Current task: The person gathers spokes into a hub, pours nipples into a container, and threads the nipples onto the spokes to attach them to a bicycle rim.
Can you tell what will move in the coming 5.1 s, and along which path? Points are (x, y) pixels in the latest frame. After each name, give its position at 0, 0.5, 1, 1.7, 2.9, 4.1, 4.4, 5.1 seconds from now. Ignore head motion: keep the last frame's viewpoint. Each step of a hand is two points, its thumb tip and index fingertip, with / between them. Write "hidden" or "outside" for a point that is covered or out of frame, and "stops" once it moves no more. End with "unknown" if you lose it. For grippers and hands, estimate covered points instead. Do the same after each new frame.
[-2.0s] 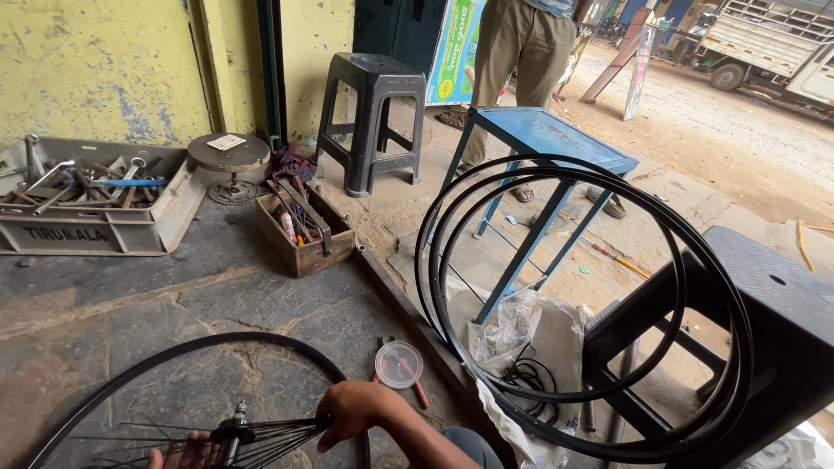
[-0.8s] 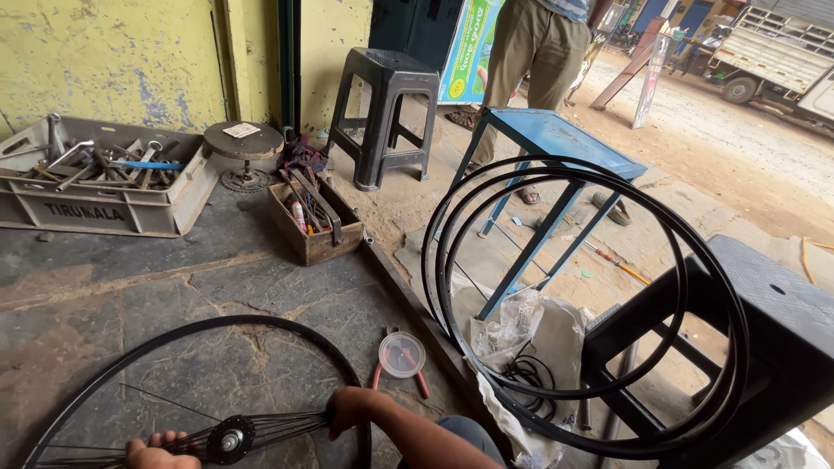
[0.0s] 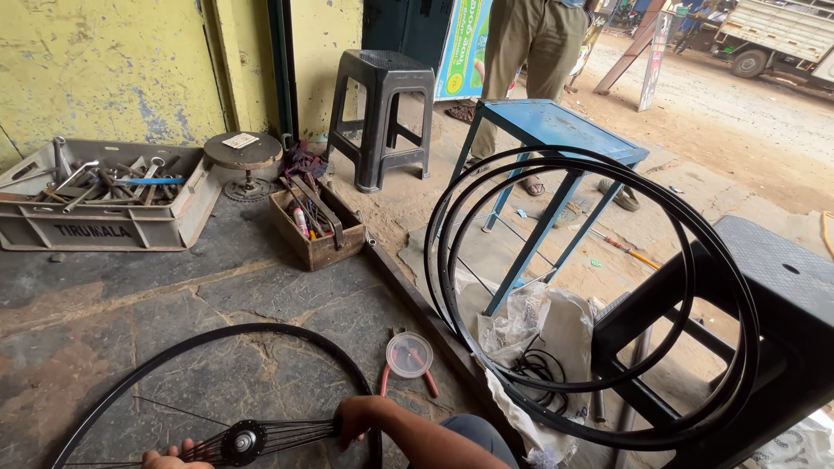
black bicycle hub with spokes: (242, 443) (246, 438) (248, 419) (246, 432) (249, 432) (244, 438) stops
right hand: (342, 450)/(347, 442) (343, 446)/(350, 439) (342, 433)/(343, 426) (338, 449)/(347, 443) stops

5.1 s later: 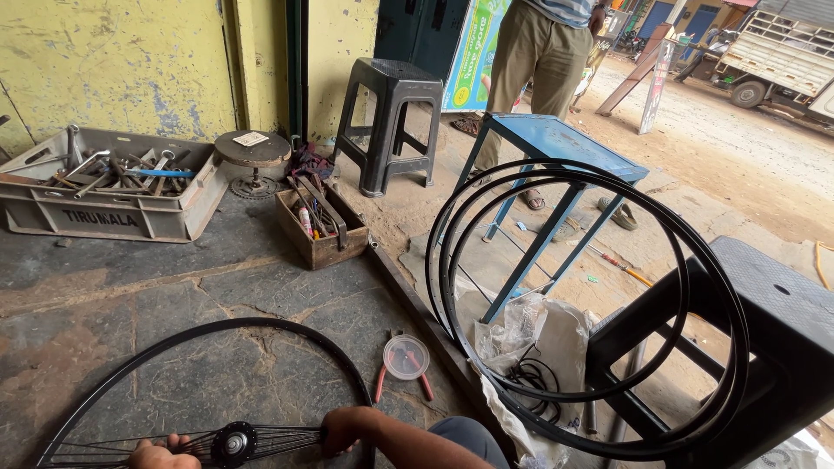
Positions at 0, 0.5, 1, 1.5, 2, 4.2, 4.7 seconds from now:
black bicycle hub with spokes: (235, 444) (233, 443) (229, 439) (232, 441) (217, 464) outside outside
left hand: (137, 452)/(159, 446) (140, 453)/(165, 447) (134, 449)/(158, 444) (142, 435)/(150, 441) (124, 440)/(140, 445) (251, 427)/(269, 437) (280, 412)/(297, 425)
right hand: (330, 454)/(338, 454) (322, 463)/(333, 454) (305, 449)/(291, 416) outside outside outside unknown

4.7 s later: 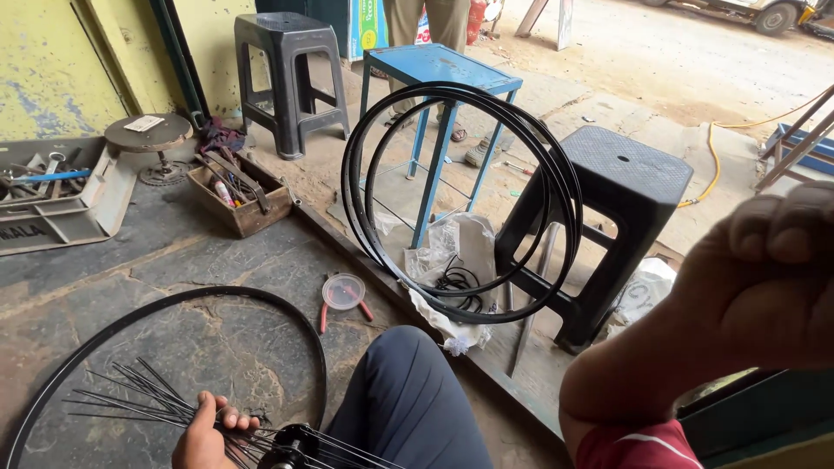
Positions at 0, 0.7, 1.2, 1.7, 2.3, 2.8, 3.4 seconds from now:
black bicycle hub with spokes: (289, 451) (293, 457) (179, 428) (186, 425) (282, 450) (283, 450) (196, 425)
left hand: (199, 397)/(220, 404) (201, 408)/(221, 415) (198, 425)/(224, 410) (206, 418)/(230, 407) (207, 421)/(231, 419) (211, 421)/(234, 418) (221, 407)/(240, 413)

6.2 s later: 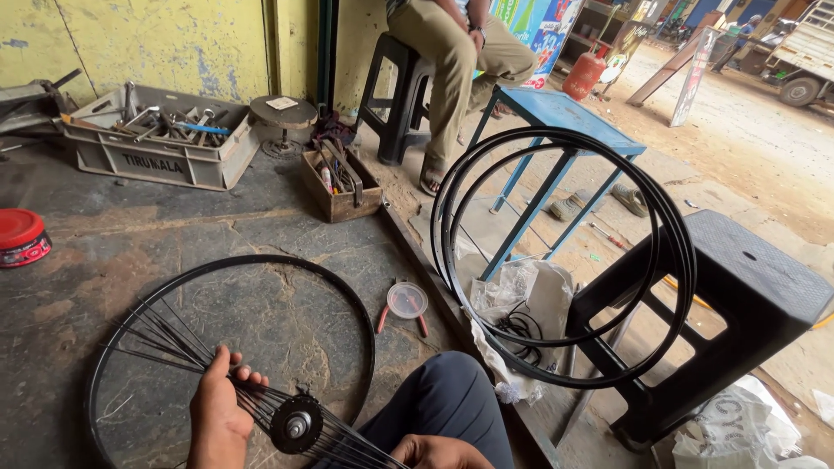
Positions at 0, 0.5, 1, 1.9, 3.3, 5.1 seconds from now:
left hand: (221, 347)/(237, 358) (230, 345)/(250, 356) (235, 347)/(255, 358) (223, 363)/(245, 370) (199, 371)/(223, 370) (236, 352)/(254, 360)

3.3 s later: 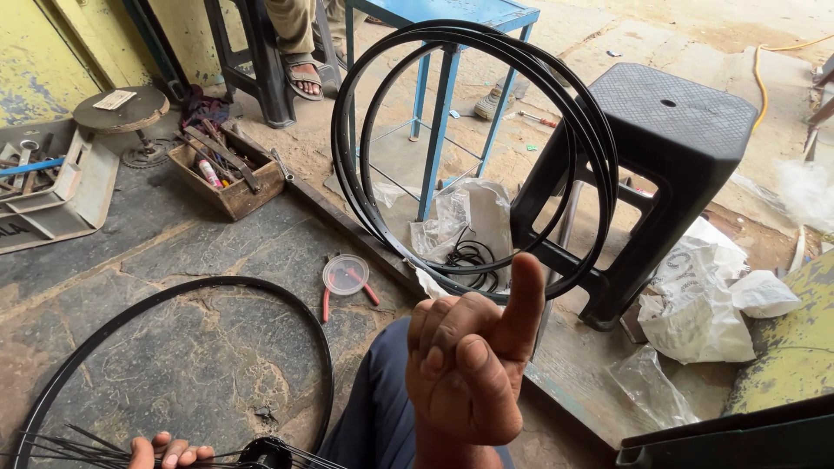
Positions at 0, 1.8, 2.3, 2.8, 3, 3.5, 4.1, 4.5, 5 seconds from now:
black bicycle hub with spokes: (266, 457) (267, 454) (268, 452) (266, 458) (266, 455) (269, 438) (269, 441) (271, 455) (248, 468)
left hand: (138, 443)/(165, 430) (146, 424)/(173, 423) (148, 425)/(175, 423) (142, 429)/(168, 429) (143, 429)/(169, 431) (152, 424)/(175, 425) (154, 422)/(177, 424) (154, 427)/(179, 430) (135, 417)/(161, 418)

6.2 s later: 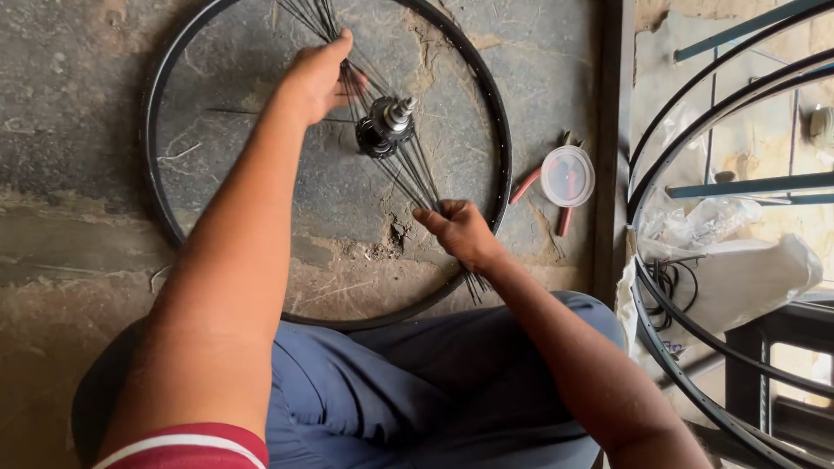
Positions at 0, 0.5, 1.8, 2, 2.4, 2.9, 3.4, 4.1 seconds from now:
black bicycle hub with spokes: (386, 126) (393, 130) (443, 154) (416, 136) (361, 133) (380, 136) (389, 118) (361, 129)
left hand: (345, 33)/(348, 51) (297, 91)/(295, 71) (314, 91)/(372, 72) (282, 22)/(346, 24) outside/(333, 1) (367, 38)/(362, 46) (383, 36)/(375, 29) (352, 37)/(353, 53)
right hand: (415, 213)/(426, 232) (438, 216)/(460, 236) (517, 234)/(537, 235) (473, 223)/(493, 231) (395, 225)/(408, 242) (399, 241)/(417, 269) (389, 220)/(396, 241) (405, 255)/(405, 255)

